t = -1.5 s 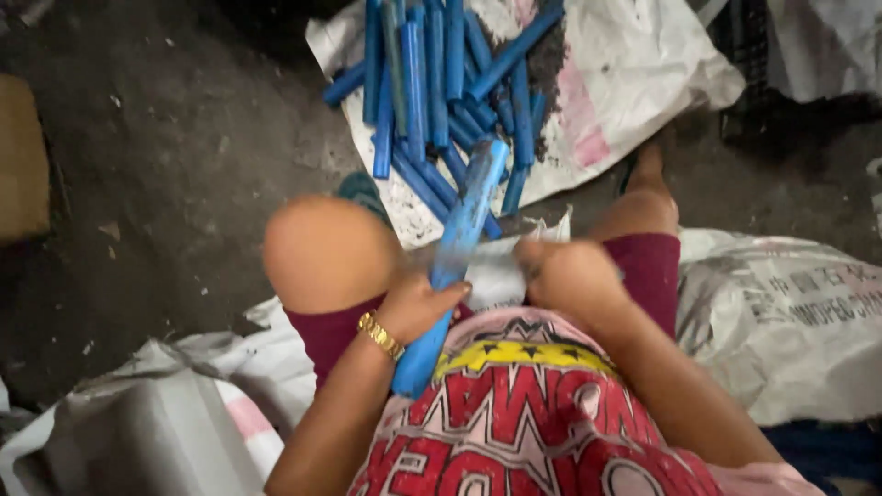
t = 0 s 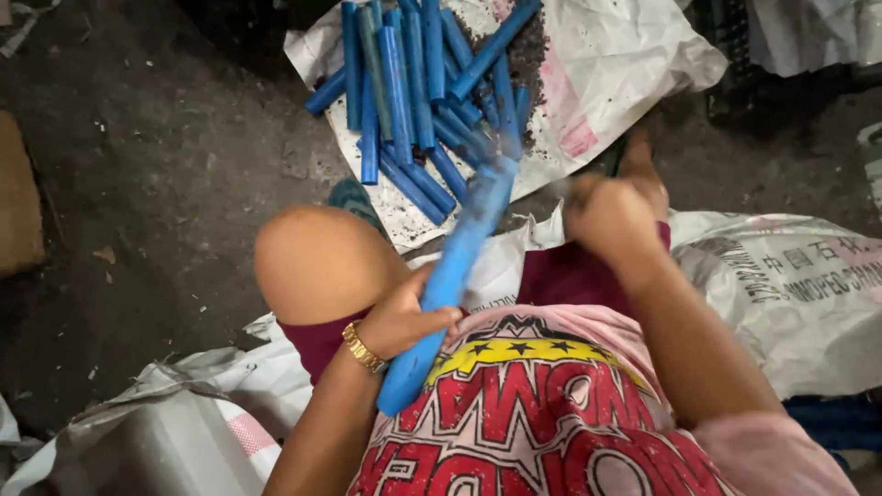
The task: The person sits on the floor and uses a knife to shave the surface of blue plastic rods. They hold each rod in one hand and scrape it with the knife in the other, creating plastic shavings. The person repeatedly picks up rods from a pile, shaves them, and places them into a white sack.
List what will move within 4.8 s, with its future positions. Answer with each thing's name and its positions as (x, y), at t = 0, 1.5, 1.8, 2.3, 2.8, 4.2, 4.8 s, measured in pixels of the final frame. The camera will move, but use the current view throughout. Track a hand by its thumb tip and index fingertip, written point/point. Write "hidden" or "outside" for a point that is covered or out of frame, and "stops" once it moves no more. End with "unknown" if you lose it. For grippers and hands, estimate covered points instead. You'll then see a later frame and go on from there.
large knife with dark handle: (531, 168) (513, 236) (568, 167) (574, 172) (487, 255) (586, 204) (641, 231)
light blue plastic rod: (448, 282) (453, 278) (461, 286) (449, 271) (441, 282) (439, 279) (364, 159)
left hand: (461, 325)/(465, 280) (465, 316)/(456, 272) (477, 323)/(457, 263) (462, 297)/(444, 247) (480, 308)/(451, 256) (466, 319)/(432, 271) (419, 243)/(391, 215)
right hand: (571, 219)/(578, 210) (562, 270)/(576, 261) (548, 276)/(560, 270) (594, 231)/(606, 223) (549, 276)/(550, 253) (613, 214)/(621, 191) (589, 299)/(583, 282)

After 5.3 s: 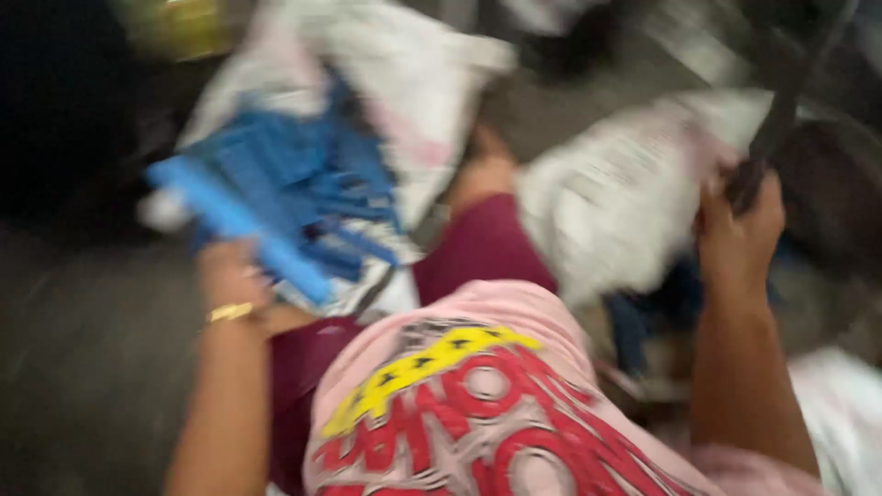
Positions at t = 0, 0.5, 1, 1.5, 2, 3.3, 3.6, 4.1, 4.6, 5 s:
large knife with dark handle: (783, 113) (837, 284) (811, 275) (786, 266) (763, 258) outside (806, 118) (357, 319) (361, 316) (359, 254)
light blue plastic rod: (241, 230) (312, 187) stops
dirty blue plastic rod: hidden hidden hidden hidden (766, 205) outside (687, 139) (330, 268) (327, 275) (326, 283)
left hand: (255, 241)/(240, 231) (328, 248)/(319, 238) (340, 271)/(333, 252) (354, 278)/(346, 261) (368, 271)/(360, 254) (380, 252)/(376, 233) (499, 230)/(499, 178) (369, 327)/(345, 305) (370, 333)/(369, 329) (368, 331)/(362, 326)
right hand: (713, 190)/(725, 174) (754, 282)/(755, 278) (652, 205)/(644, 211) (713, 237)/(714, 238) (721, 246)/(725, 243) outside (634, 182)/(651, 158) (407, 290)/(395, 275) (406, 276)/(400, 266) (415, 259)/(397, 234)

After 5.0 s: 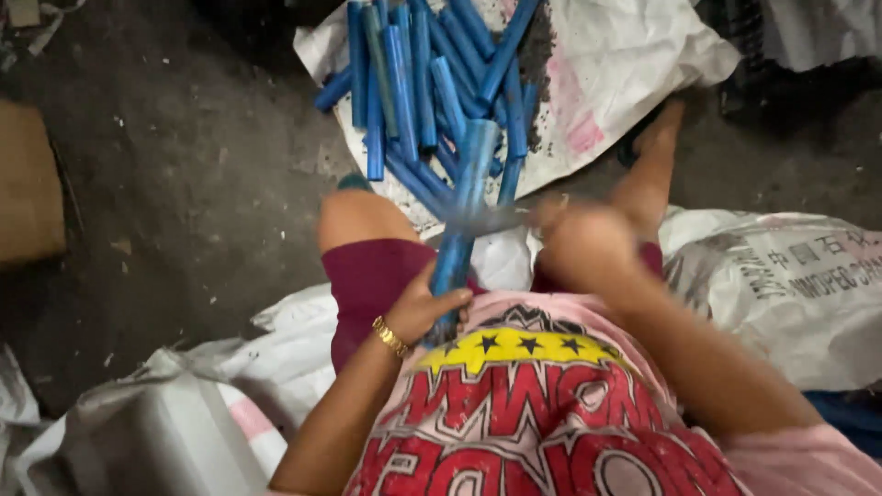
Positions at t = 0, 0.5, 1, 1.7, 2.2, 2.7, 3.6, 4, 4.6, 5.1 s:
large knife with dark handle: (496, 219) (467, 284) (467, 285) (537, 144) (495, 214) (512, 148) (515, 147) (491, 214) (517, 140) (517, 165)
left hand: (478, 301)/(467, 288) (477, 299)/(468, 287) (473, 303)/(467, 270) (470, 317)/(449, 270) (466, 307)/(440, 265) (464, 305)/(449, 259) (464, 305)/(455, 270) (461, 311)/(452, 271) (462, 312)/(456, 276) (463, 314)/(458, 284)
right hand: (546, 256)/(544, 223) (541, 266)/(537, 265) (534, 274)/(532, 259) (584, 194)/(590, 171) (550, 232)/(556, 237) (565, 203)/(563, 191) (570, 202)/(573, 196) (548, 237)/(550, 228) (562, 204)/(571, 184) (572, 219)/(573, 202)

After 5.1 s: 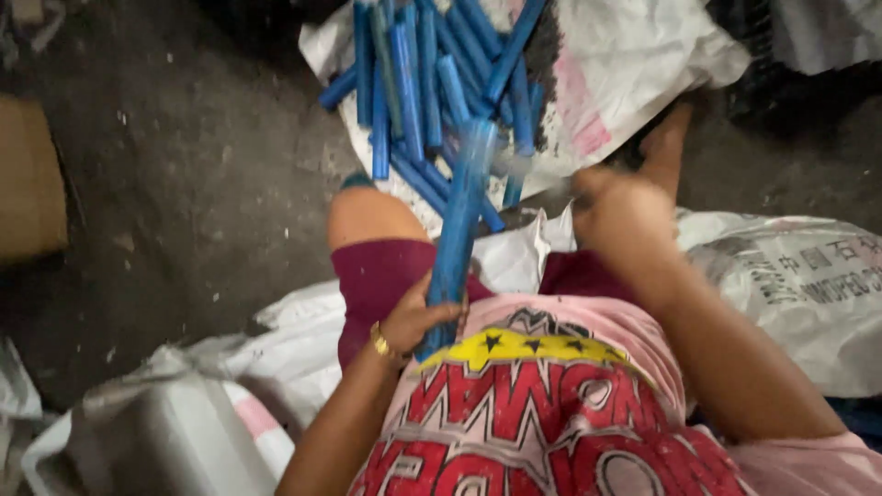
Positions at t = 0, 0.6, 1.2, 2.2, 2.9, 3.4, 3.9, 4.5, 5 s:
large knife with dark handle: (526, 167) (469, 248) (562, 86) (531, 147) (523, 161) (551, 132) (529, 181) (466, 301) (472, 275)
dirty blue plastic rod: (456, 237) (464, 248) (492, 257) (457, 258) (456, 263) (473, 264) (468, 251) (476, 242) (492, 210)
left hand: (470, 318)/(466, 287) (458, 326)/(473, 299) (483, 322)/(477, 279) (453, 315)/(456, 293) (457, 324)/(462, 291) (462, 326)/(466, 290) (478, 314)/(455, 279) (486, 300)/(454, 283) (472, 299)/(448, 287)
right hand: (582, 222)/(583, 205) (556, 233)/(543, 217) (549, 158)/(570, 147) (570, 207)/(579, 189) (575, 218)/(578, 203) (585, 194)/(590, 176) (568, 240)/(579, 226) (539, 295)/(544, 291) (544, 285)/(547, 270)

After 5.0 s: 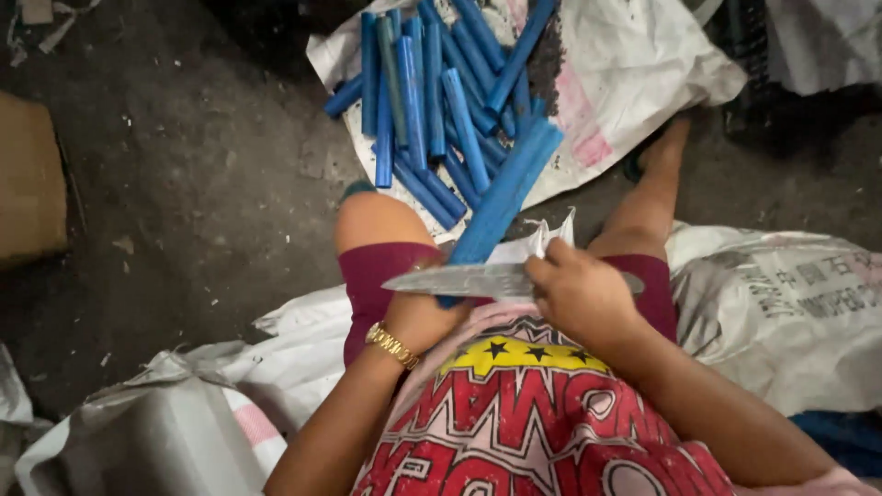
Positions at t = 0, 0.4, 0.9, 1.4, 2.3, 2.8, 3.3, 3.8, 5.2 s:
large knife with dark handle: (475, 281) (509, 215) (612, 175) (565, 183) (489, 206) (559, 117) (557, 151) (535, 174) (486, 237)
dirty blue plastic rod: (496, 218) (480, 219) (469, 248) (490, 132) (465, 219) (454, 268) (441, 276) (432, 307) (422, 273)
left hand: (475, 305)/(451, 293) (451, 288)/(430, 270) (421, 225)/(431, 223) (503, 194)/(479, 148) (466, 331)/(447, 288) (465, 347)/(453, 294) (465, 281)/(445, 256) (473, 300)/(465, 275) (432, 256)/(433, 235)
right hand: (547, 292)/(549, 277) (613, 215)/(615, 184) (605, 203)/(631, 171) (513, 263)/(519, 210) (550, 223)/(554, 224) (528, 188)/(533, 194) (568, 226)/(576, 209) (563, 224)/(571, 212) (531, 264)/(527, 239)

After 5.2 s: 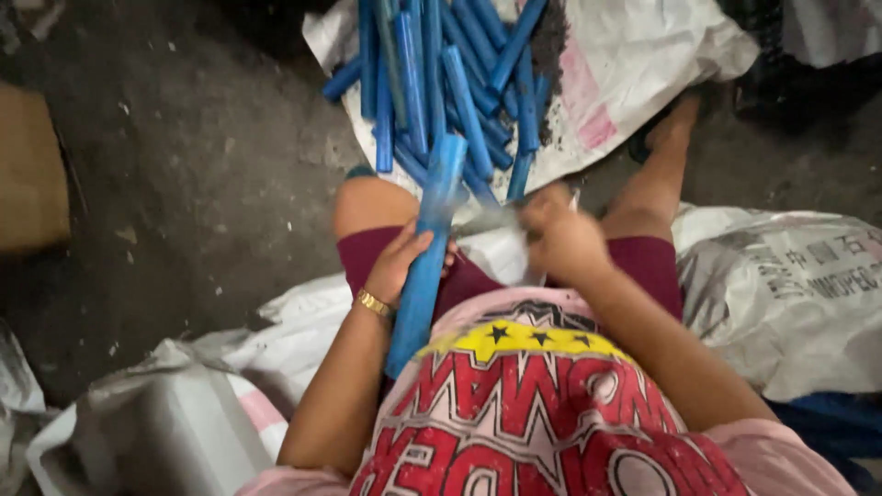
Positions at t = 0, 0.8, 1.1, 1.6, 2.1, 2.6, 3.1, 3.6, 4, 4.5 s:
large knife with dark handle: (489, 215) (523, 160) (481, 203) (521, 166) (508, 199) (682, 157) outside (831, 388) (859, 412) hidden
dirty blue plastic rod: (426, 256) (436, 274) (430, 277) (425, 274) (445, 274) (444, 244) (424, 68) stops
left hand: (434, 236)/(435, 215) (434, 239)/(456, 259) (432, 239)/(463, 258) (422, 228)/(454, 227) (454, 251)/(456, 211) (442, 199)/(452, 211) (441, 169)/(433, 150) (444, 200)/(442, 177) (439, 197)/(443, 176) (423, 202)/(428, 180)
right hand: (536, 242)/(532, 216) (556, 211)/(559, 192) (529, 236)/(521, 218) (551, 221)/(552, 207) (563, 228)/(563, 213) (687, 214)/(686, 214) outside (753, 373)/(757, 369) (830, 398)/(820, 403) (851, 415)/(855, 420)

